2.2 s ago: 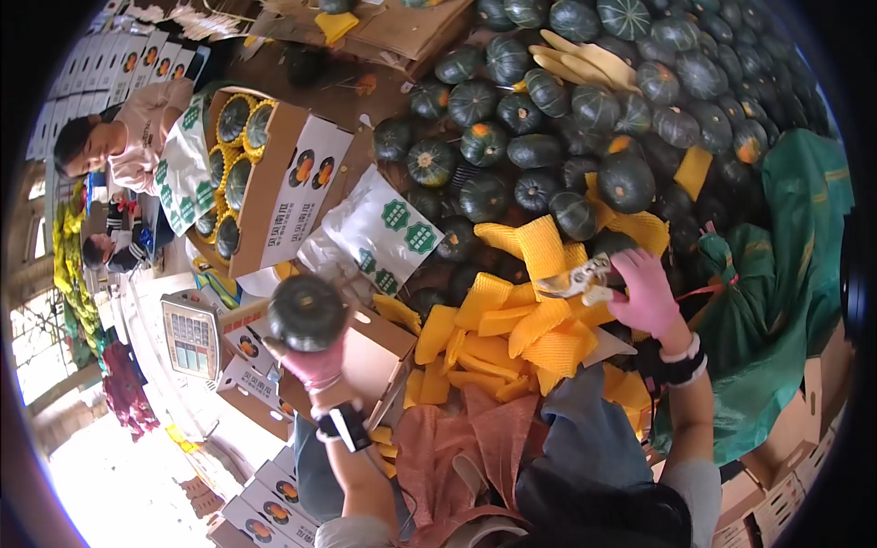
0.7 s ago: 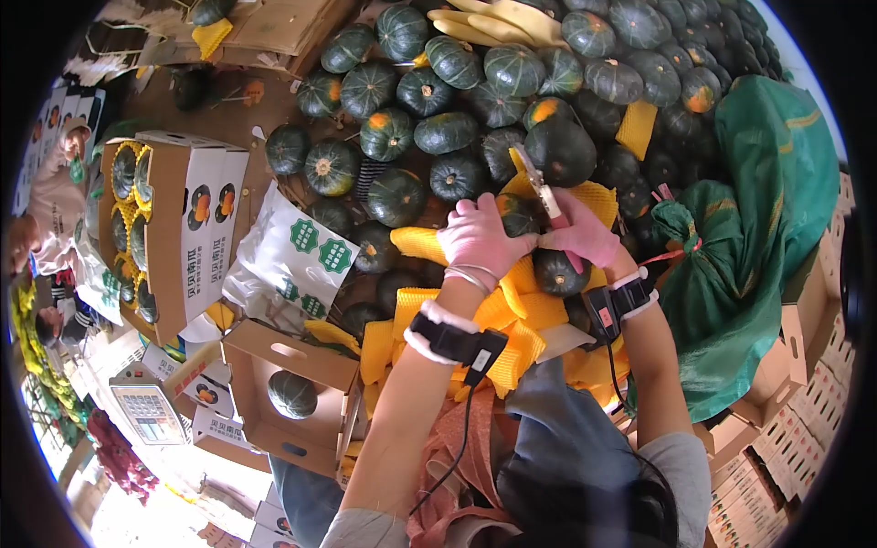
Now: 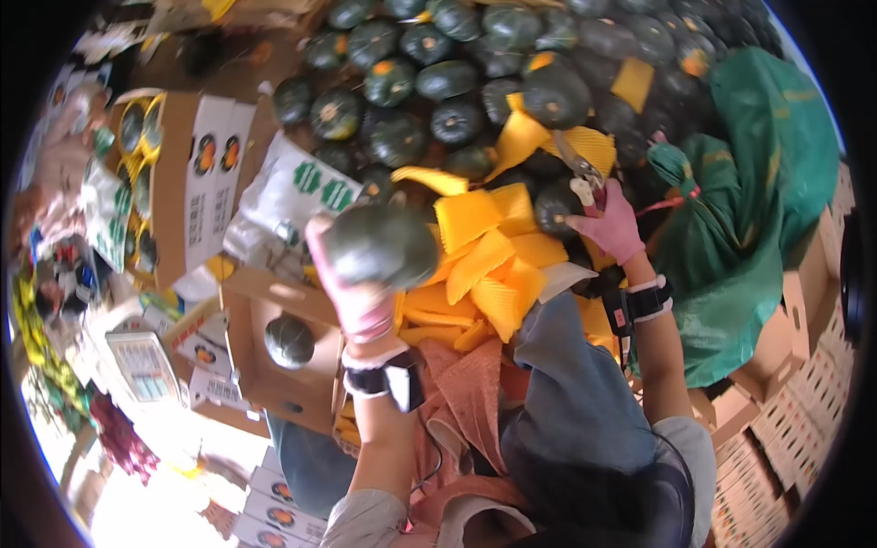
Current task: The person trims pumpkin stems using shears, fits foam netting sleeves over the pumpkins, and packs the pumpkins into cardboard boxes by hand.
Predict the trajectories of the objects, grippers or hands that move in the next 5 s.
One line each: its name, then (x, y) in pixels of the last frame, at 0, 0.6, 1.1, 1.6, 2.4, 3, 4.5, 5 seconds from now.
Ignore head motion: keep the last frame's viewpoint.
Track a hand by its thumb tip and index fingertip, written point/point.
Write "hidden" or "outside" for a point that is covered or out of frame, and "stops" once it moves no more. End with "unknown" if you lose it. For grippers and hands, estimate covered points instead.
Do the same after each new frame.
pruning shears with pink handles: (584, 174) (559, 190) (559, 194) (421, 394) (323, 288) (580, 118) (574, 47) (607, 118)
striped green pumpkin: (381, 247) (303, 363) (316, 320) (327, 338) stops
small dark green pumpkin: (558, 208) (537, 230) (538, 234) (359, 364) (289, 373) (475, 205) (508, 137) (508, 137)
green pumpkin with yellow spot: (447, 79) (447, 79) (447, 79) (447, 79) (447, 79) (447, 79) (459, 80) (460, 115)
smooth dark pumpkin with orange patch: (556, 93) (556, 93) (556, 93) (556, 93) (556, 93) (556, 93) (558, 102) (573, 136)
left hand: (371, 299)/(340, 219) (294, 368)/(285, 354) (304, 332)/(294, 314) (338, 341)/(391, 309) (278, 382)/(281, 359) (474, 215)/(444, 176) (428, 76)/(454, 71) (401, 103)/(457, 91)
right hand: (571, 216)/(598, 191) (557, 230)/(570, 195) (554, 238)/(567, 200) (417, 354)/(373, 339) (344, 321)/(343, 295) (559, 176)/(536, 138) (562, 84)/(569, 70) (585, 155)/(600, 122)

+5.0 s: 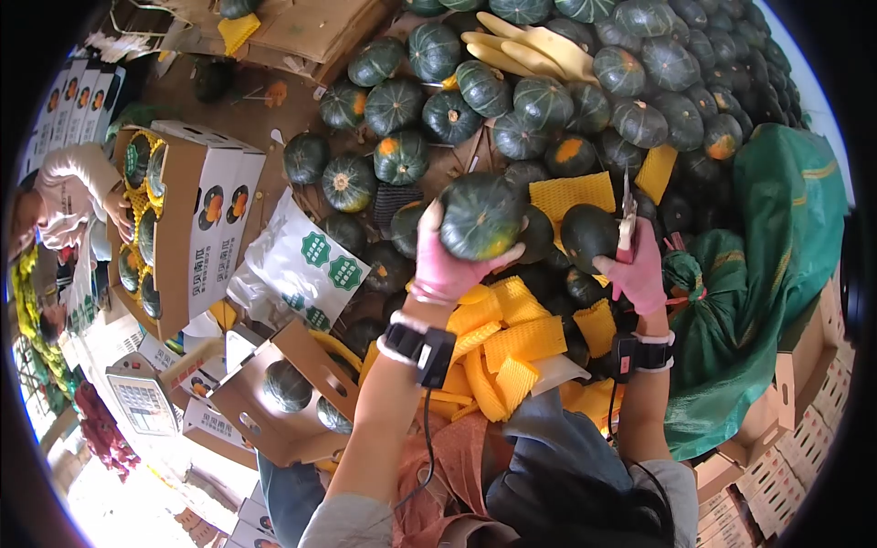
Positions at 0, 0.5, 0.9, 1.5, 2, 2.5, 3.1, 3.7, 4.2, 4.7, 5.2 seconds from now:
pruning shears with pink handles: (628, 222) (614, 275) (678, 162) (576, 51) outside outside (347, 299) (389, 84) (361, 124) (342, 151) (373, 335)
green pumpkin with yellow spot: (480, 216) (244, 416) (255, 388) stops
smooth dark pumpkin with orange patch: (589, 236) (560, 285) stops
ribbed green pumpkin: hidden hidden hidden outside outside outside (351, 366) (270, 445) (294, 430) (309, 423) (309, 423)
green pumpkin with yellow patch: (393, 107) (393, 107) (393, 107) (393, 107) (393, 107) (393, 107) (393, 107) (398, 99) (382, 139) (346, 191) (332, 360)
left hand: (420, 200)/(479, 188) (242, 418)/(231, 408) (281, 411)/(258, 402) (293, 421)/(260, 405) (292, 411)/(263, 398) (287, 412)/(261, 403) (343, 402)/(339, 330) (259, 451)/(256, 436) (286, 436)/(276, 420) (309, 416)/(283, 392) (288, 411)/(300, 357)
right hand: (599, 260)/(619, 224) (589, 310)/(607, 274) (642, 195)/(656, 182) (579, 80)/(594, 69) (537, 1)/outside (493, 19)/outside (389, 366)/(368, 329) (399, 113)/(383, 79) (394, 138)/(373, 113) (364, 194)/(352, 147) (417, 349)/(376, 306)

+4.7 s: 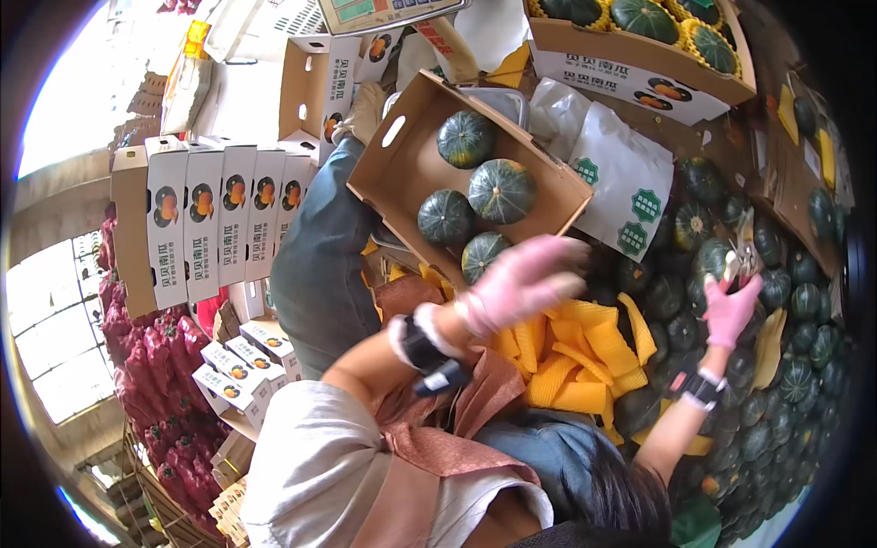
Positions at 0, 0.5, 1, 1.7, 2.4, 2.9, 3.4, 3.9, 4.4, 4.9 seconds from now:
pruning shears with pink handles: (741, 260) (662, 335) (661, 346) (685, 369) (785, 334) (816, 300) (811, 327) (709, 348) (739, 479) (695, 521)
green pumpkin with yellow patch: (715, 260) (614, 285) (620, 305) (406, 141) (434, 141) (412, 161) stops
striped green pumpkin with orange spot: (773, 288) (773, 288) (773, 288) (773, 288) (773, 288) (739, 301) (697, 314) (647, 326) (454, 202) (498, 285)
left hand: (568, 282)/(576, 238) (610, 285)/(639, 272) (615, 388)/(651, 258) (461, 173)/(433, 121) (511, 186)/(512, 181) (559, 258)/(578, 231) (552, 254)/(573, 227) (650, 367)/(667, 295) (386, 206)/(442, 187) (490, 308)/(509, 270)
right hand: (713, 275)/(742, 267) (651, 367)/(693, 344) (646, 376)/(679, 348) (673, 381)/(686, 384) (775, 337)/(779, 351) (809, 287)/(815, 300) (798, 316)/(796, 337) (670, 370)/(691, 323) (691, 493)/(732, 442) (683, 508)/(687, 501)

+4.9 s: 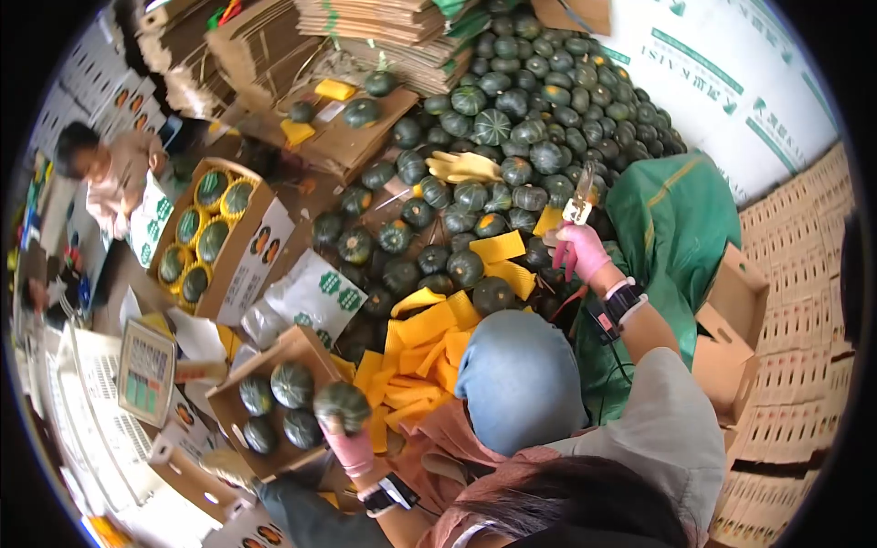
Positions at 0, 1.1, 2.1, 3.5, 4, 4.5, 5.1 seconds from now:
pruning shears with pink handles: (577, 211) (468, 105) (412, 192) (543, 348) (519, 340) (526, 352) (561, 349)
open cardboard box: (281, 404) (281, 404) (281, 404) (281, 404) (281, 404) (288, 406) (273, 428)
striped green pumpkin with orange spot: (341, 407) (409, 312) (402, 306) stops
green pumpkin with bold pale stripes: (492, 126) (482, 125) (357, 344) (214, 419) (237, 400) (246, 404) (246, 404)
left hand: (334, 414)/(324, 396) (402, 321)/(388, 310) (354, 352)/(340, 326) (228, 412)/(203, 422) (236, 397)/(226, 401) (254, 421)/(239, 419) (388, 449)/(367, 435)
right hand: (560, 233)/(557, 230) (475, 121)/(485, 107) (419, 243)/(393, 215) (572, 340)/(510, 350) (544, 357)/(493, 342) (547, 375)/(492, 352) (581, 359)/(522, 346)

